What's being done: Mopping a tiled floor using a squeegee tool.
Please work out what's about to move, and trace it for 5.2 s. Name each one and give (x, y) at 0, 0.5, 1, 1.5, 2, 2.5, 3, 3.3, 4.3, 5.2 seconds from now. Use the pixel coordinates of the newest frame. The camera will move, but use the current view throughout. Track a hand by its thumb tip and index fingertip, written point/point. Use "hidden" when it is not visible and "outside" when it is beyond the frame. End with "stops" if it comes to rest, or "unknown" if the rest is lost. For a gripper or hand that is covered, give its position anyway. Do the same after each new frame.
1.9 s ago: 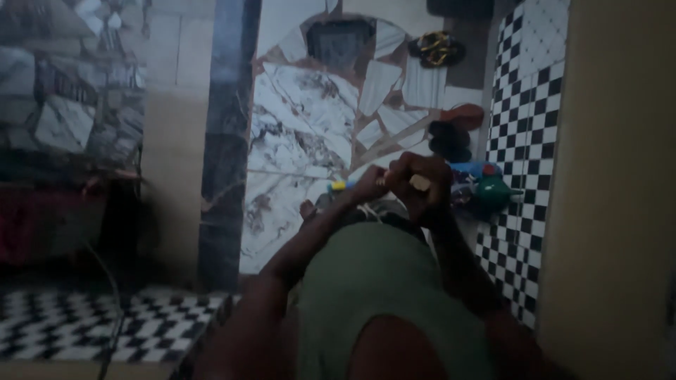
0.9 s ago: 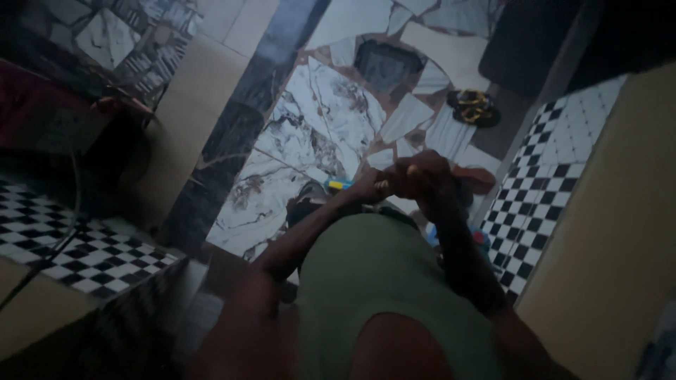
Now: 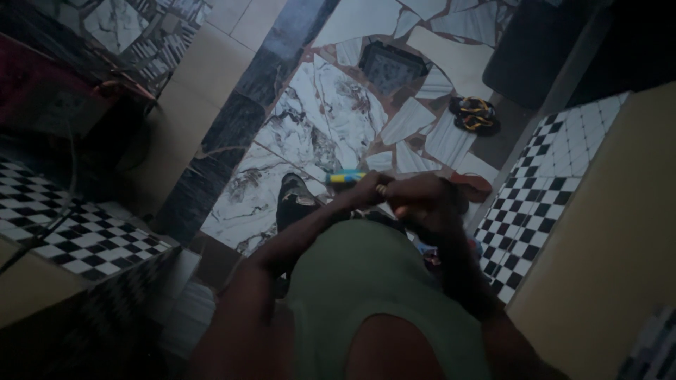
blue and yellow squeegee with striped handle: (380, 189) (354, 134) (344, 136) (325, 102) (327, 113) (332, 102) (330, 110) (319, 100) (279, 112) (269, 112)
left hand: (389, 193)/(393, 183) (366, 142)/(367, 137) (360, 152)/(366, 144) (343, 116)/(349, 109) (343, 134)/(351, 128) (350, 118)/(357, 114) (347, 133)/(356, 126) (337, 113)/(342, 106) (299, 106)/(299, 119) (290, 111)/(296, 105)
right hand: (392, 215)/(400, 206) (343, 172)/(361, 175) (342, 146)/(345, 146) (295, 118)/(319, 125) (287, 105)/(311, 112) (286, 106)/(309, 118) (304, 93)/(321, 108) (301, 120)/(319, 130) (233, 148)/(264, 149) (224, 162)/(252, 163)

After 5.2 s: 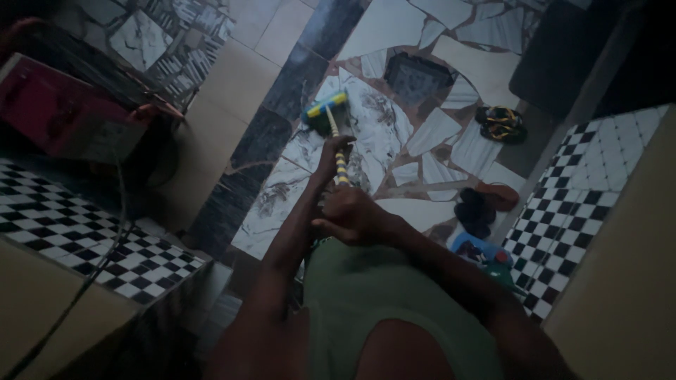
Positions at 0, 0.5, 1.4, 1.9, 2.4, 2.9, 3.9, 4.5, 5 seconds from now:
blue and yellow squeegee with striped handle: (340, 156) (351, 161) (379, 145) (395, 116) (480, 148) (464, 132) (422, 100) (437, 109) (412, 78)
left hand: (347, 144)/(354, 138) (368, 167)/(374, 163) (393, 151)/(395, 147) (397, 121)/(403, 113) (473, 160)/(478, 150) (456, 145)/(457, 142) (417, 109)/(422, 98) (449, 118)/(456, 127) (413, 98)/(417, 94)
right hand: (319, 227)/(344, 225) (317, 184)/(343, 185) (360, 172)/(387, 174) (390, 157)/(410, 162) (536, 185)/(550, 179) (500, 157)/(519, 156) (445, 145)/(464, 144) (461, 104)/(480, 87) (426, 107)/(437, 108)

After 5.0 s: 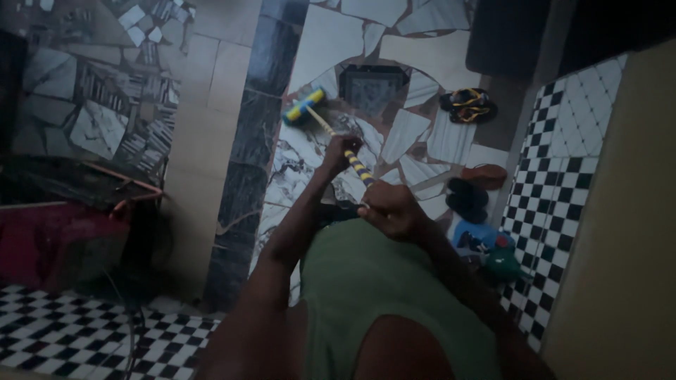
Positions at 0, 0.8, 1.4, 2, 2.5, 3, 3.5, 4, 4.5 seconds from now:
blue and yellow squeegee with striped handle: (349, 155) (364, 176) (348, 185) (311, 169) (307, 177) (290, 163) (281, 150) (311, 165) (320, 155)
left hand: (359, 153)/(362, 149) (377, 175)/(379, 170) (367, 174)/(361, 177) (329, 154)/(325, 155) (333, 171)/(331, 173) (313, 145)/(313, 147) (299, 144)/(297, 139) (332, 164)/(329, 159) (338, 156)/(340, 146)
right hand: (365, 214)/(375, 210) (375, 233)/(396, 226) (380, 249)/(408, 242) (312, 243)/(332, 235) (299, 209)/(326, 203) (290, 237)/(318, 225) (285, 223)/(312, 217) (300, 228)/(326, 216) (315, 201)/(334, 193)

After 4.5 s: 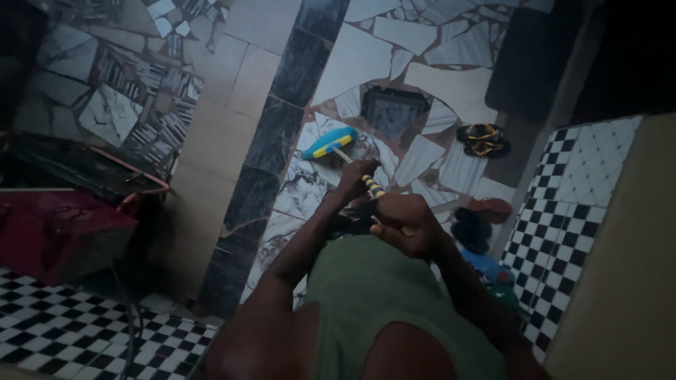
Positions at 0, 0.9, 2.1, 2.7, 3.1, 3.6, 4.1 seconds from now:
blue and yellow squeegee with striped handle: (367, 178) (331, 150) (403, 190) (426, 154) (465, 167) (455, 127) (414, 95)
left hand: (375, 178)/(379, 167) (339, 141)/(338, 139) (409, 196)/(417, 186) (423, 151)/(425, 144) (453, 169)/(459, 161) (443, 122)/(449, 110) (427, 98)/(436, 85)
right hand: (375, 230)/(393, 224) (359, 212)/(366, 208) (430, 241)/(430, 239) (453, 205)/(462, 205) (516, 205)/(530, 204) (496, 191)/(502, 180) (502, 183)/(502, 161)

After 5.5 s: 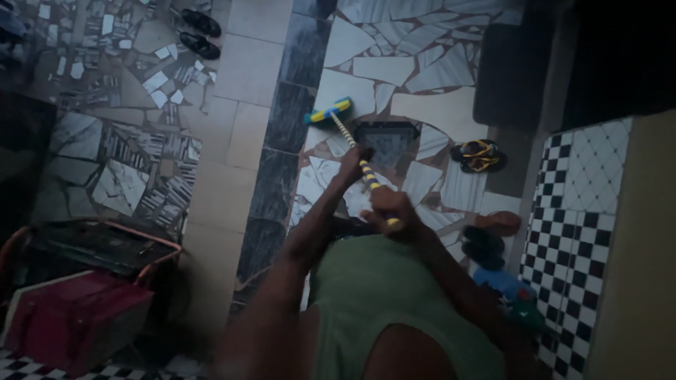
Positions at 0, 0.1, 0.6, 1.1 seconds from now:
blue and yellow squeegee with striped handle: (363, 165) (374, 169) (388, 188) (422, 196)
left hand: (372, 158)/(370, 157) (382, 163)/(380, 159) (394, 185)/(400, 173) (425, 195)/(423, 189)
right hand: (364, 216)/(381, 217) (388, 225)/(401, 222) (395, 217)/(401, 218) (487, 245)/(475, 235)

